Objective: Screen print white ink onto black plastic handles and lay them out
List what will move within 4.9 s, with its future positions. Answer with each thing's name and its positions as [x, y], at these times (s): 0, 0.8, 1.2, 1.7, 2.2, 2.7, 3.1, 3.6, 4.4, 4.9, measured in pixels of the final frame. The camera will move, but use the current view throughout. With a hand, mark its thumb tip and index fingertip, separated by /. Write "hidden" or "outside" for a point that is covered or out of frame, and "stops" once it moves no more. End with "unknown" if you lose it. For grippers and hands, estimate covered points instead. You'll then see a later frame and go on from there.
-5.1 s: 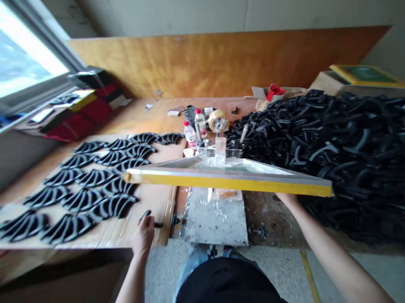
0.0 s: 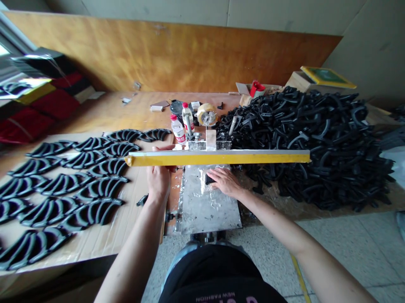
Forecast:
screen printing frame with yellow edge: [214, 155] [213, 195] [212, 195] [213, 197] [212, 158] [212, 158] [212, 158] [215, 158] [211, 195] [211, 195]
small ink squeegee: [211, 140] [211, 160] [212, 171] [211, 141] [211, 141] [211, 141] [211, 141] [211, 141] [209, 156] [210, 171]
curved black plastic handle: [210, 179] hidden hidden hidden [213, 178] [132, 222] [141, 211] stops
curved black plastic handle: hidden hidden hidden hidden hidden [255, 175] [254, 180] [211, 179] hidden hidden
left hand: [159, 152]/[173, 155] [186, 196]/[183, 190] [185, 196]/[182, 190] [177, 188]/[180, 184] [185, 171]/[192, 170] [139, 219]/[146, 222] [143, 208]/[146, 219] [158, 164]/[166, 170] [186, 196]/[183, 189] [185, 196]/[184, 191]
right hand: [212, 186]/[208, 178] [211, 165]/[210, 163] [215, 177]/[214, 179] [217, 149]/[214, 137] [217, 182]/[218, 179] [256, 177]/[250, 177] [257, 185]/[254, 184] [216, 184]/[211, 178] [210, 160]/[209, 153] [214, 178]/[213, 179]

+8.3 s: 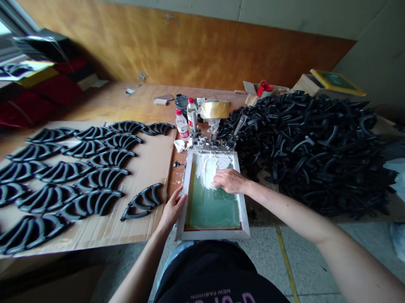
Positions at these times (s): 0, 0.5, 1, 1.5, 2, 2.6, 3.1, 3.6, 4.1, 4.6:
screen printing frame with yellow edge: [213, 194] [214, 195] [224, 152] [241, 151] stops
small ink squeegee: [215, 183] [213, 161] [216, 138] stops
curved black plastic handle: [156, 194] [156, 194] [156, 194] [156, 194] [149, 193] [152, 191] [166, 145] [167, 138] stops
curved black plastic handle: [148, 199] [148, 199] [148, 199] [148, 199] [140, 201] [141, 196] [157, 145] [159, 138] stops
curved black plastic handle: [140, 205] [140, 205] [140, 205] [140, 205] [140, 205] [135, 202] [151, 148] [154, 139] stops
curved black plastic handle: [133, 215] [133, 215] [133, 215] [133, 215] [133, 215] [126, 212] [144, 151] [147, 142] stops
curved black plastic handle: hidden hidden [217, 177] [179, 202] [128, 225] [124, 223] [139, 155] [140, 145] stops
left hand: [187, 196]/[184, 188] [187, 195]/[183, 185] [172, 150]/[180, 147] [178, 204]/[189, 210] [127, 224]/[136, 231] [129, 222]/[136, 228] [136, 192]/[140, 191] [140, 194]/[144, 193] [141, 192]/[142, 194] [155, 197]/[154, 194]
right hand: [217, 182]/[217, 183] [213, 167]/[210, 160] [233, 166]/[233, 163] [187, 208]/[187, 205] [145, 215]/[147, 202] [137, 222]/[135, 213] [145, 159]/[149, 154] [146, 150]/[148, 144] unknown

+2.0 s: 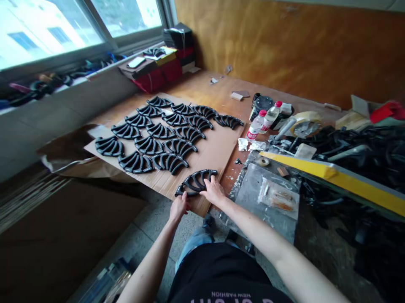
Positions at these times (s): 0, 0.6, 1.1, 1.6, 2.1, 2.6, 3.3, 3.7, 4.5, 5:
screen printing frame with yellow edge: [335, 178] [335, 178] [335, 178] [335, 178] [335, 178] [335, 178] [335, 178] [335, 178] [266, 212] [263, 211]
small ink squeegee: [305, 153] [305, 153] [305, 153] [305, 153] [305, 153] [305, 153] [305, 153] [305, 153] [305, 153] [286, 202]
curved black plastic handle: [208, 176] [210, 175] [233, 140] [234, 133] stops
curved black plastic handle: [201, 179] [202, 175] [227, 137] [228, 130] stops
curved black plastic handle: [195, 183] [195, 177] [220, 137] [223, 130] stops
curved black plastic handle: [189, 186] [188, 182] [214, 137] [217, 130] stops
curved black plastic handle: [184, 192] [183, 189] [209, 139] [211, 131] [215, 131] stops
curved black plastic handle: hidden hidden hidden hidden hidden hidden [296, 202] [284, 197] hidden hidden
left hand: [186, 192]/[189, 201] [188, 191]/[190, 198] [200, 170]/[201, 170] [200, 172]/[202, 173] [202, 171]/[200, 173] [213, 182]/[211, 178] [225, 187]/[221, 184] [235, 179]/[232, 175] [254, 199]/[245, 185] [251, 199]/[244, 189]
right hand: [202, 193]/[205, 183] [193, 194]/[194, 186] [213, 145]/[218, 142] [215, 137]/[218, 133] unknown

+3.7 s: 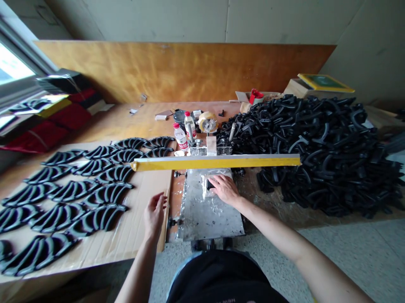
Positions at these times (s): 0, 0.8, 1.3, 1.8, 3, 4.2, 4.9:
screen printing frame with yellow edge: [214, 160] [214, 203] [214, 203] [215, 204] [205, 165] [213, 203] [215, 202]
small ink squeegee: [211, 146] [211, 146] [213, 187] [210, 161] [213, 150] [213, 150] [210, 185]
curved black plastic handle: [212, 183] hidden hidden hidden [159, 208] [156, 204] [156, 204]
left hand: [164, 194]/[165, 192] [184, 202]/[181, 193] [186, 203]/[185, 197] [182, 200]/[181, 193] [163, 209]/[156, 220] [173, 187]/[181, 187] [187, 201]/[186, 196]
right hand: [210, 192]/[208, 182] [220, 161]/[218, 149] [216, 187]/[215, 189] [212, 166]/[208, 156] [258, 181]/[259, 175] [240, 167]/[238, 162] [215, 189]/[215, 190]

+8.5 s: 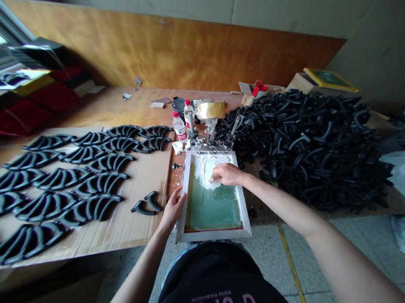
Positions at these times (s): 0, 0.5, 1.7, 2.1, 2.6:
screen printing frame with yellow edge: [213, 194] [214, 196] [212, 155] [212, 155] [214, 171]
small ink squeegee: [213, 178] [213, 149] [213, 139] stops
curved black plastic handle: hidden hidden [260, 172] [216, 177] hidden
left hand: [186, 193]/[183, 187] [181, 188]/[182, 183] [145, 212]/[146, 223] [161, 178]/[164, 185] [161, 161]/[178, 162]
right hand: [216, 180]/[216, 181] [216, 153]/[213, 141] [261, 176]/[260, 168] [225, 179]/[219, 177] [215, 177]/[215, 169]

